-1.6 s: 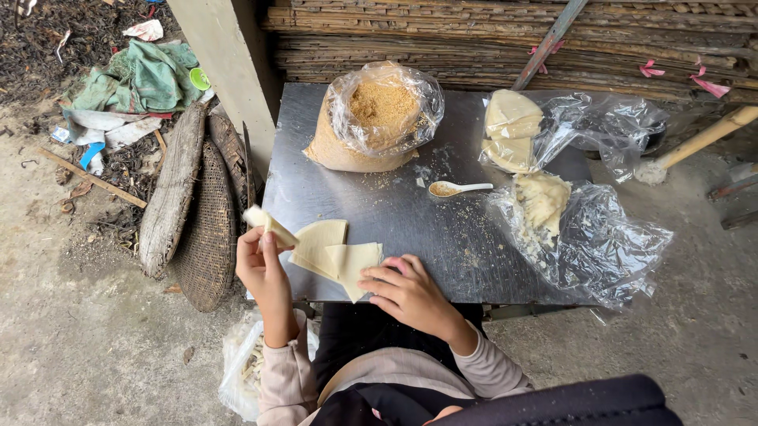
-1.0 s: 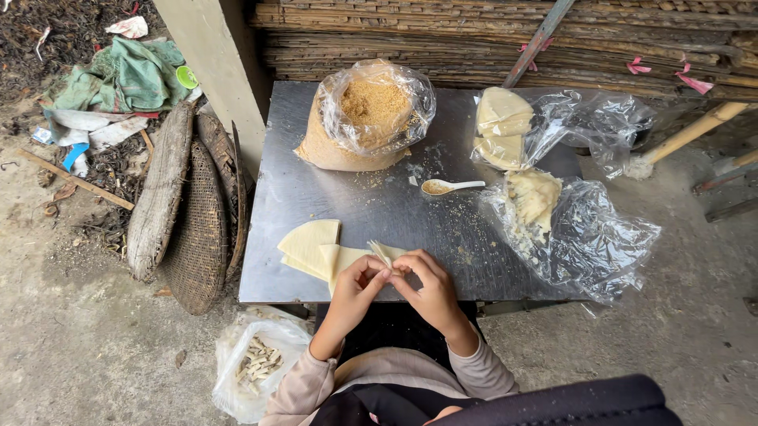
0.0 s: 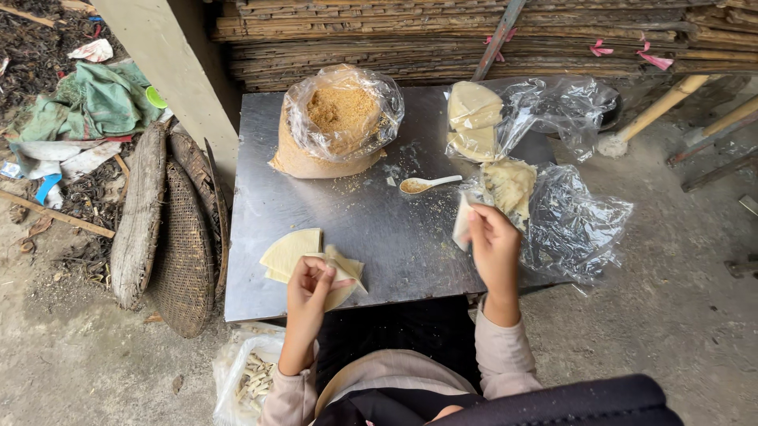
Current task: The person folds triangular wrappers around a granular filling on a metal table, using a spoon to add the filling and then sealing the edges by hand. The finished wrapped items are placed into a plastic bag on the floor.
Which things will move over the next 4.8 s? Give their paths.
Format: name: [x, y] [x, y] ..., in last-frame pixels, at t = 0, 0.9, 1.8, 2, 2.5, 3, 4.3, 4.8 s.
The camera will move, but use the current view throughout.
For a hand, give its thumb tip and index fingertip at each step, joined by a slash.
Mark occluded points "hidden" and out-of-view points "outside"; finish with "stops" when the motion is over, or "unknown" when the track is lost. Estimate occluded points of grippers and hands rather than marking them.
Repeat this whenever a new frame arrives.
thin triangular wrapper: [462, 221] [403, 217] stops
thin triangular wrapper: [340, 267] [336, 271] [370, 260] [377, 266] [384, 269] [387, 265] [403, 236] [397, 229]
left hand: [330, 269]/[329, 269] [345, 282]/[345, 260] [360, 256]/[361, 247] [372, 265]/[375, 255] [372, 261]/[370, 255] [391, 292]/[392, 286] [377, 277]/[385, 260] [379, 276]/[381, 258]
right hand: [470, 216]/[466, 209] [427, 235]/[422, 226] [386, 269]/[383, 242] [394, 267]/[395, 254] [402, 263]/[398, 254] [399, 267]/[391, 257] [422, 255]/[409, 242] [395, 279]/[396, 270]

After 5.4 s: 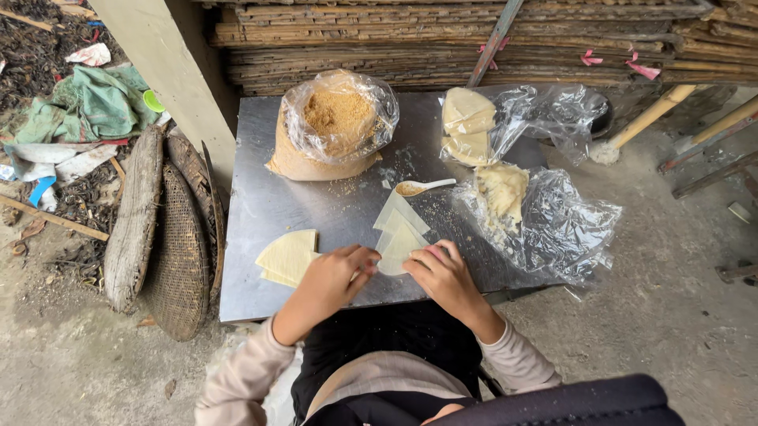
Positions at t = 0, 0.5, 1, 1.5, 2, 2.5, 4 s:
white plastic spoon: [420, 186] [420, 186] [427, 168] [425, 171] [430, 174] stops
thin triangular wrapper: [397, 209] [408, 218] [408, 204] [401, 204] [390, 194] [391, 191] [387, 197]
left hand: [368, 272]/[374, 261] [396, 219]/[385, 192] [391, 200]/[394, 183] [379, 202]/[397, 171] [382, 195]/[379, 190] [381, 198]/[381, 194] [326, 297]/[323, 292]
right hand: [410, 274]/[407, 269] [433, 242]/[430, 220] [441, 180]/[443, 172] [419, 189]/[418, 183] [396, 207]/[397, 197] [395, 203]/[397, 200] [385, 296]/[383, 283]

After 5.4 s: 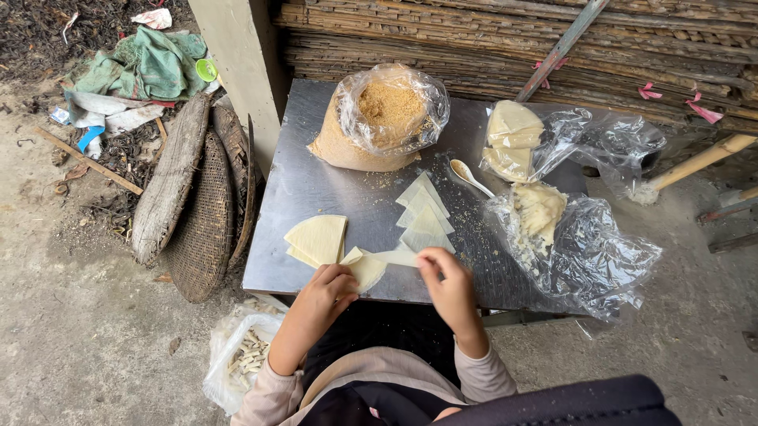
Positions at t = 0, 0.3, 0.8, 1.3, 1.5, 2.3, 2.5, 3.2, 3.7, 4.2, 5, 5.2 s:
thin triangular wrapper: [397, 257] [442, 271] [428, 242] [435, 231] [450, 212] [424, 259] [432, 256] stops
thin triangular wrapper: hidden hidden hidden hidden hidden hidden hidden hidden hidden [365, 275] [386, 286] [393, 283]
left hand: [355, 299]/[354, 286] [352, 294]/[352, 287] [356, 301]/[356, 290] [357, 299]/[359, 290] [359, 303]/[360, 287] [358, 303]/[359, 290] [357, 302]/[358, 291] [344, 294]/[341, 289] [366, 293]/[362, 283] [360, 283]/[355, 279] [373, 287]/[376, 264] [383, 291]/[384, 261]
right hand: [418, 261]/[419, 255] [458, 264]/[449, 257] [441, 257]/[444, 247] [452, 227]/[453, 226] [448, 233]/[451, 228] [443, 276]/[443, 267] [443, 278]/[444, 270] [380, 293]/[377, 276] [379, 282]/[371, 276] [381, 286]/[371, 274] [375, 307]/[387, 275] [405, 285]/[405, 275]

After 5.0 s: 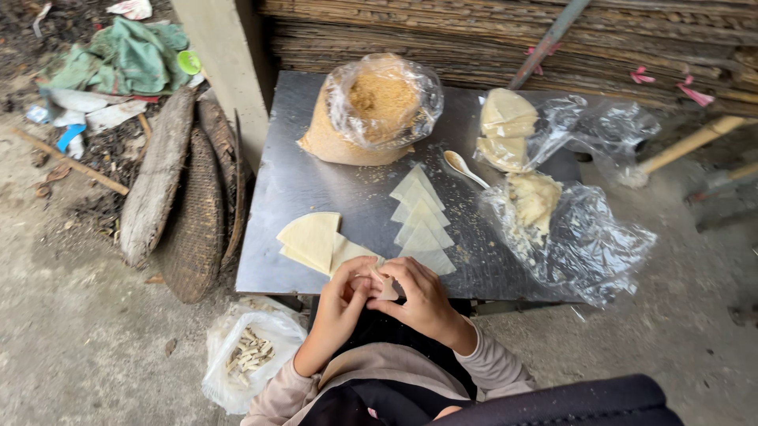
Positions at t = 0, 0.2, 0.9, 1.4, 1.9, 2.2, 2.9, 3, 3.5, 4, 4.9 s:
thin triangular wrapper: [384, 282] [391, 278] [425, 267] [443, 273] stops
left hand: [370, 282]/[372, 259] [380, 286]/[380, 255] [412, 301]/[416, 278] [410, 299]/[410, 287] [402, 290]/[407, 281] [399, 284]/[403, 273] [396, 283]/[401, 270] [396, 282]/[402, 269] [398, 281]/[402, 268] [438, 274]/[412, 228] [436, 275]/[406, 228]
right hand: [373, 303]/[384, 270] [402, 279]/[402, 269] [431, 285]/[431, 276] [516, 260]/[514, 240] [561, 251]/[549, 223] [563, 249]/[556, 221] [558, 248]/[547, 230] [556, 250]/[544, 237] [554, 255]/[537, 234] [461, 267]/[427, 253] [480, 248]/[449, 215]

